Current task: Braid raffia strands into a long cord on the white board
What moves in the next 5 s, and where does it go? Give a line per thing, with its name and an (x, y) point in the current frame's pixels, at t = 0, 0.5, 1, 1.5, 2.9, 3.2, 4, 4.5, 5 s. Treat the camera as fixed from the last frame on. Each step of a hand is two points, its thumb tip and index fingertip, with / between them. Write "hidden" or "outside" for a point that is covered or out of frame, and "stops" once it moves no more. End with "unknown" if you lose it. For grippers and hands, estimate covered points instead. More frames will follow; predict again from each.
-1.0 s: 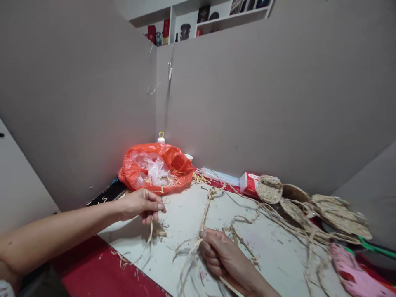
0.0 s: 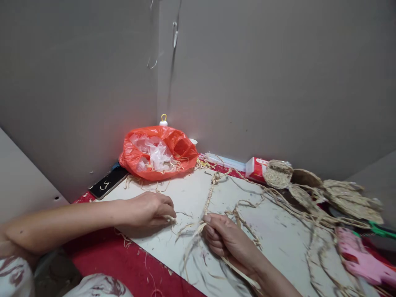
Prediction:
curled raffia strand: (143, 228) (129, 242) stops
wisp of thin raffia strands: (171, 220) (157, 185) (144, 184) (134, 181) hidden hidden hidden hidden hidden
left hand: (169, 225)/(174, 225) (164, 178)/(161, 178) (146, 181)/(147, 186) (137, 166)/(135, 170) unknown

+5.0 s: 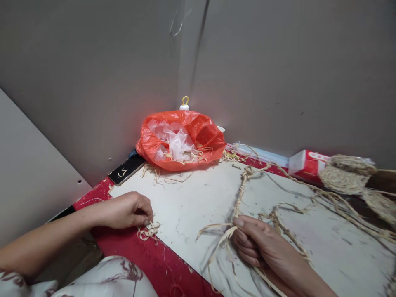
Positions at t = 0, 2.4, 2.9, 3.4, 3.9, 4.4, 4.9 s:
curled raffia strand: (148, 230) (157, 234) stops
left hand: (150, 223)/(153, 226) (189, 171)/(201, 164) unknown
right hand: (232, 215)/(248, 240) (234, 213)/(249, 235) (235, 212)/(249, 236) (236, 212)/(249, 236) (235, 212)/(244, 237) (233, 213)/(241, 238) (225, 217)/(230, 235)

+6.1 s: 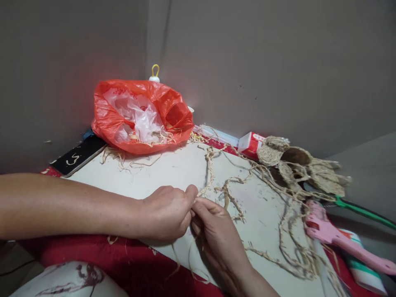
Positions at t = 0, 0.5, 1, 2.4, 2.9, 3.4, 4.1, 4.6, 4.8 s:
braided raffia cord: (208, 177) (207, 176) (202, 177) (195, 179) (197, 181) (194, 170) (194, 175) stops
left hand: (185, 210)/(190, 203) (187, 195)/(191, 184) (185, 197)/(182, 206) (186, 206)/(180, 216) (190, 208)/(185, 218) (187, 199)/(181, 206) (185, 205)/(176, 210) (185, 216)/(183, 227) (182, 219)/(184, 226)
right hand: (190, 197)/(194, 216) (192, 197)/(195, 212) (189, 195)/(192, 212) (185, 202)/(187, 222) (180, 227)/(178, 235) (220, 206)/(216, 224) (186, 198)/(195, 219) (185, 199)/(191, 222) (182, 200)/(186, 221)

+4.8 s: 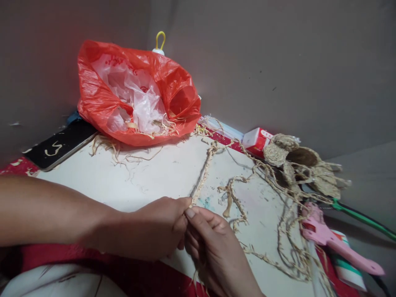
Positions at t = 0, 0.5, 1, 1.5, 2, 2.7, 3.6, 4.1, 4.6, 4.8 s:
braided raffia cord: (202, 177) (203, 176) (200, 177) (200, 176) (201, 177) (202, 177) (203, 178) (203, 179) (206, 172) (207, 171)
left hand: (186, 225)/(188, 232) (184, 199)/(189, 198) (183, 207)/(182, 223) (188, 210)/(180, 223) (193, 220)/(180, 220) (192, 213)/(180, 222) (192, 216)/(185, 229) (197, 217)/(189, 230) (200, 200)/(190, 211) (203, 200)/(191, 212)
right hand: (187, 205)/(191, 229) (191, 205)/(194, 223) (184, 208)/(182, 224) (184, 209)/(180, 226) (186, 210)/(194, 233) (187, 211)/(185, 229) (185, 226)/(191, 250) (184, 231)/(180, 241) (170, 276)/(173, 285) (222, 220)/(225, 253)

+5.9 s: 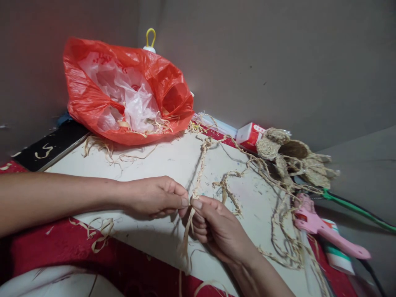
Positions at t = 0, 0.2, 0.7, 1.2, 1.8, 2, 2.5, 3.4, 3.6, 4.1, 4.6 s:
braided raffia cord: (199, 173) (202, 174) (210, 177) (214, 176) (209, 176) (211, 174) (210, 174) (211, 176) (210, 175) (206, 173) (205, 174)
left hand: (196, 203)/(181, 215) (188, 196)/(173, 203) (165, 230)/(158, 236) outside (138, 190)/(133, 199) (145, 148)/(141, 155) (151, 149)/(152, 154) (193, 218)/(185, 212) (199, 221)/(189, 214) (198, 212)/(185, 208) (196, 208)/(189, 208)
right hand: (192, 197)/(198, 220) (196, 200)/(207, 223) (204, 202)/(215, 224) (206, 203)/(219, 224) (204, 205)/(215, 224) (205, 204)/(215, 224) (203, 204)/(212, 223) (202, 205)/(212, 224) (204, 203)/(212, 224) (200, 202)/(208, 223) (198, 202)/(204, 222)

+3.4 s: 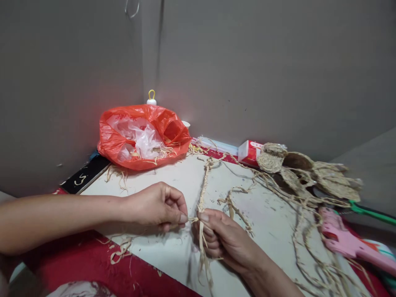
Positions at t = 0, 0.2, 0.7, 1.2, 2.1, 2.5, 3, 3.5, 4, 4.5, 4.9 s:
braided raffia cord: (203, 190) (203, 189) (200, 188) (200, 189) (199, 193) (197, 198) (196, 198) (197, 192) (195, 191) stops
left hand: (191, 223)/(185, 220) (196, 226)/(189, 222) (196, 220)/(187, 218) (195, 218)/(191, 219) (182, 224)/(182, 230) (184, 238)/(183, 233) (173, 218)/(177, 221) (185, 227)/(185, 233) (184, 219)/(178, 224) (188, 221)/(177, 224) (184, 223)/(176, 227)
right hand: (198, 213)/(213, 234) (199, 212)/(212, 234) (197, 211)/(209, 234) (196, 212)/(206, 233) (184, 215)/(187, 241) (182, 221)/(188, 244) (181, 222)/(193, 240) (181, 222)/(194, 237) (183, 218)/(191, 237) (184, 225)/(194, 243) (185, 222)/(192, 248)

